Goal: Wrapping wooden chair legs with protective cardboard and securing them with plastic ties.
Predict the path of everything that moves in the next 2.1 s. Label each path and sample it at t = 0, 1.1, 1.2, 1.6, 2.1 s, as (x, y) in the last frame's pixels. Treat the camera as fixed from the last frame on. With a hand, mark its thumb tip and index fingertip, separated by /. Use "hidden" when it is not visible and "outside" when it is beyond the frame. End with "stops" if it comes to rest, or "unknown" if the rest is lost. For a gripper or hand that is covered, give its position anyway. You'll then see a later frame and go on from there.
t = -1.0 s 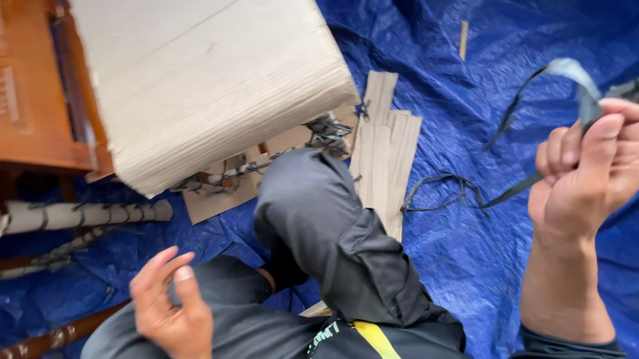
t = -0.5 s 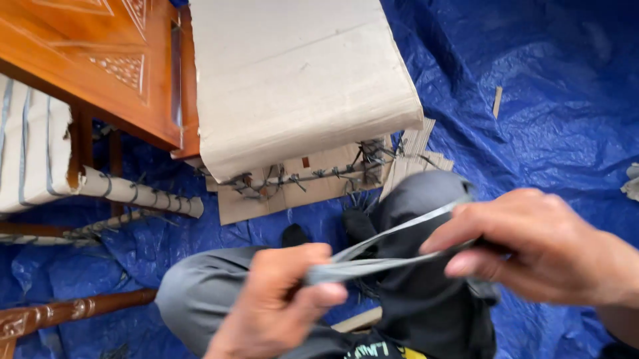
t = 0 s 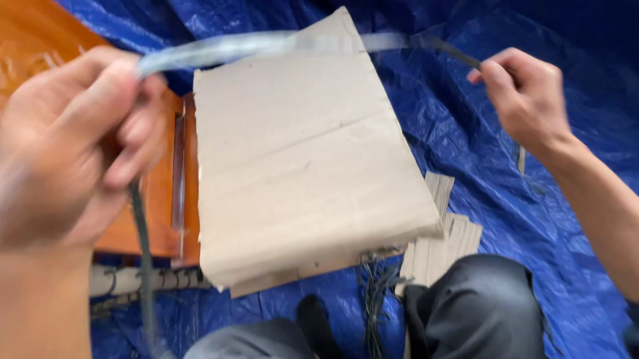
long gray plastic tie: (270, 43) (305, 49) (321, 63) (346, 95) (363, 95)
left hand: (122, 69)/(146, 93) (299, 86)/(303, 97) (323, 122)/(325, 132) (383, 183)/(369, 193) (392, 190)/(378, 199)
right hand: (486, 66)/(476, 80) (397, 177)/(394, 179) (409, 196)/(403, 193) (428, 216)/(426, 217) (416, 230)/(427, 230)

